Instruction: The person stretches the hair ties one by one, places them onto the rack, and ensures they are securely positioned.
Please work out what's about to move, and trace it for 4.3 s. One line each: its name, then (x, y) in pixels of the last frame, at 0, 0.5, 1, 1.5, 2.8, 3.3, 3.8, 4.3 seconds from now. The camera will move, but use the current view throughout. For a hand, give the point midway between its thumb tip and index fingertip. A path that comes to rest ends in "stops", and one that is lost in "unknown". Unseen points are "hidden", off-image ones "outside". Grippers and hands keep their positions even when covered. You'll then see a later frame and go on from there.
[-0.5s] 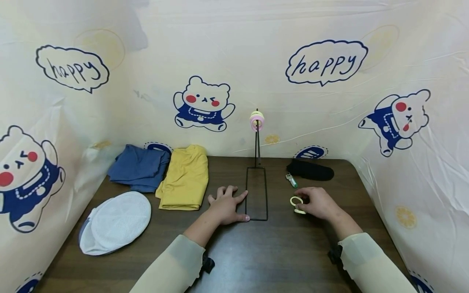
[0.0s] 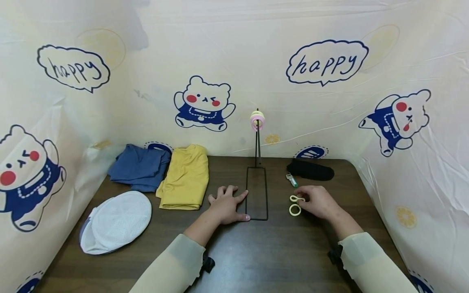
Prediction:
pale yellow hair tie: (296, 199) (291, 187) (287, 176) (281, 169) (264, 158) (261, 145) (253, 130) (258, 126)
right hand: (289, 198) (285, 187) (279, 177) (274, 170) (257, 160) (253, 150) (250, 135) (255, 133)

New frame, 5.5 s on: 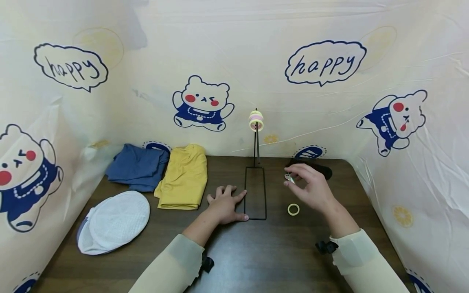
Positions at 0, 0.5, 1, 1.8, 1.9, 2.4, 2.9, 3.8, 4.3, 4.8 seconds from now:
pale yellow hair tie: (293, 209) (293, 209) (293, 209) (294, 211) (294, 211) (293, 212) (286, 202) (274, 177) (267, 165) (260, 156)
right hand: (278, 178) (282, 193) (284, 203) (287, 210) (287, 210) (286, 211) (281, 203) (271, 178) (265, 166) (258, 159)

